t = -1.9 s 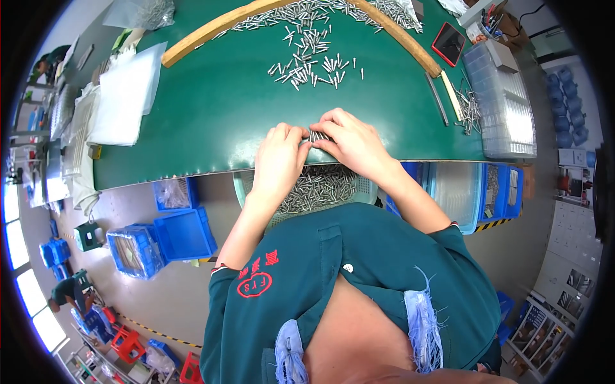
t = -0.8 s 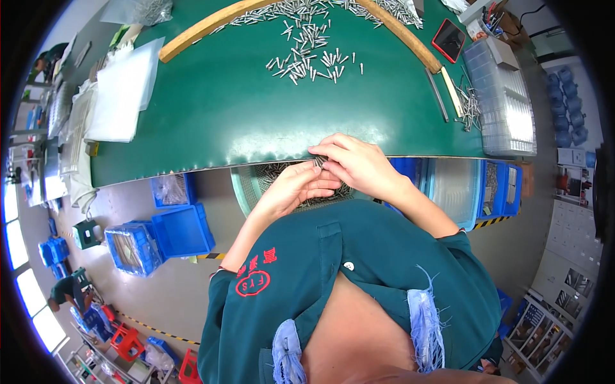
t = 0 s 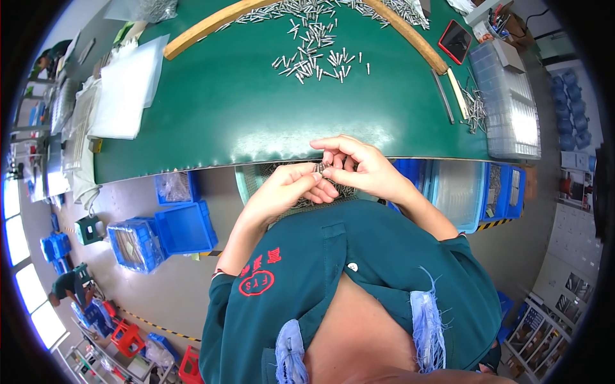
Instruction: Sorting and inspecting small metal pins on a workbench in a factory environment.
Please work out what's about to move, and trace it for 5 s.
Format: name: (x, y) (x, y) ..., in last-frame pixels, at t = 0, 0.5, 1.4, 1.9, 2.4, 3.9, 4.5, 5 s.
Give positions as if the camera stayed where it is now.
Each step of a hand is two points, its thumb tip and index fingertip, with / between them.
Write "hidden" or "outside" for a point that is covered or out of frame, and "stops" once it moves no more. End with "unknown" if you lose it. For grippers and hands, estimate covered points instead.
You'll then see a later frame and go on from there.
bunch of small metal pins: (321, 168) (318, 169) (318, 171) (345, 145) (340, 155) hidden hidden hidden
bunch of small metal pins: hidden hidden hidden hidden hidden (317, 99) (320, 111) (316, 126)
left hand: (315, 173)/(331, 180) (317, 176)/(330, 179) (318, 177)/(328, 174) (311, 174)/(321, 160) (286, 160)/(296, 149) (314, 109)/(312, 90) (319, 120)/(324, 106) (306, 132)/(311, 122)
right hand: (327, 175)/(311, 147) (326, 172)/(317, 165) (324, 175)/(317, 165) (346, 135)/(335, 138) (346, 143)/(337, 147) (333, 105)/(328, 93) (332, 128)/(336, 119) (327, 129)/(323, 116)

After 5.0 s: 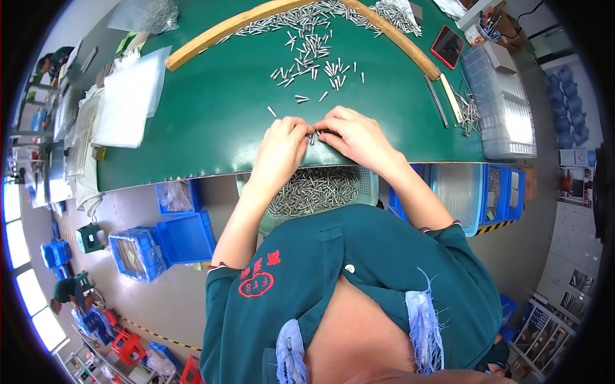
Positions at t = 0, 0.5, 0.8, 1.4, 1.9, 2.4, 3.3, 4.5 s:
bunch of small metal pins: (314, 135) (318, 142) (316, 145) (326, 159) (328, 168) (324, 172) (322, 174) (330, 168)
left hand: (305, 141)/(309, 131) (303, 155)/(305, 145) (303, 154)/(300, 147) (314, 172)/(328, 173) (324, 174)/(336, 176) (321, 175)/(334, 177) (319, 179)/(332, 183) (317, 175)/(328, 168)
right hand: (325, 138)/(320, 125) (319, 152)/(316, 135) (318, 153)/(315, 135) (326, 166)/(323, 154) (335, 173)/(322, 156) (330, 178)/(315, 154) (329, 182)/(319, 163) (331, 156)/(325, 157)

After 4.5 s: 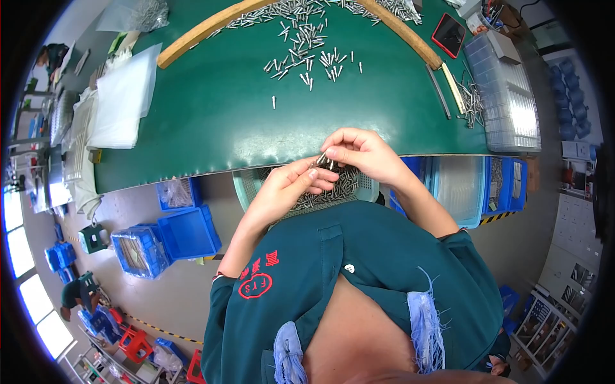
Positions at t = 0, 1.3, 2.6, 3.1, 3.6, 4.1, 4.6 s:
bunch of small metal pins: hidden hidden (275, 68) (307, 121) (310, 122) stops
left hand: (315, 170)/(327, 162) (306, 162)/(303, 134) (273, 76)/(280, 63) (302, 133)/(303, 116) (300, 137)/(299, 124) (309, 135)/(305, 122) (298, 138)/(299, 129)
right hand: (329, 150)/(322, 151) (319, 126)/(319, 125) (317, 115)/(315, 107) (319, 122)/(315, 111) (316, 128)/(313, 114) (329, 129)/(330, 122) (317, 133)/(311, 114)

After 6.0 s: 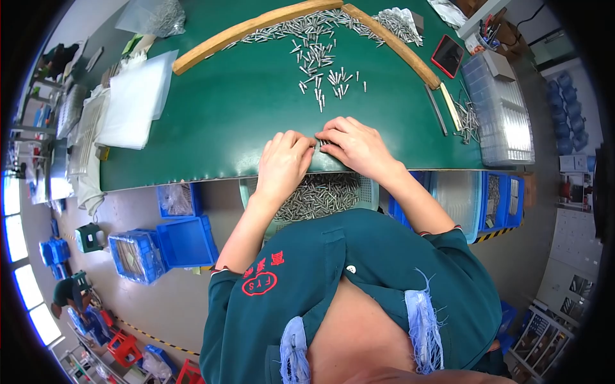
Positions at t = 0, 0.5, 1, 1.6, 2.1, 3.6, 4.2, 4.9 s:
bunch of small metal pins: (321, 144) (314, 149) (320, 160) (326, 176) (324, 174) (321, 176) (336, 157) hidden
left hand: (311, 151)/(311, 145) (304, 157)/(305, 151) (324, 174)/(339, 177) (328, 177)/(340, 179) (324, 177)/(336, 178) (322, 183)/(326, 180) (324, 179)/(333, 171) (296, 139)/(300, 130)
right hand: (325, 151)/(321, 137) (318, 152)/(316, 142) (333, 182)/(325, 172) (337, 177)/(322, 155) (332, 176)/(317, 161) (328, 179)/(319, 170) (339, 145)/(328, 151) (330, 146)/(325, 133)

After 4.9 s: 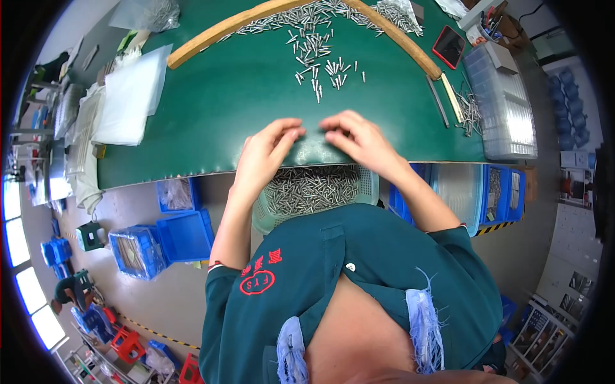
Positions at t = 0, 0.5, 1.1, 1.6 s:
bunch of small metal pins: hidden (315, 95) (321, 107) (316, 123)
left hand: (293, 131)/(298, 122) (299, 101)/(302, 94) (318, 100)/(321, 94) (308, 127)/(315, 115)
right hand: (328, 138)/(323, 125) (328, 102)/(322, 92) (325, 117)/(328, 105) (331, 146)/(329, 137)

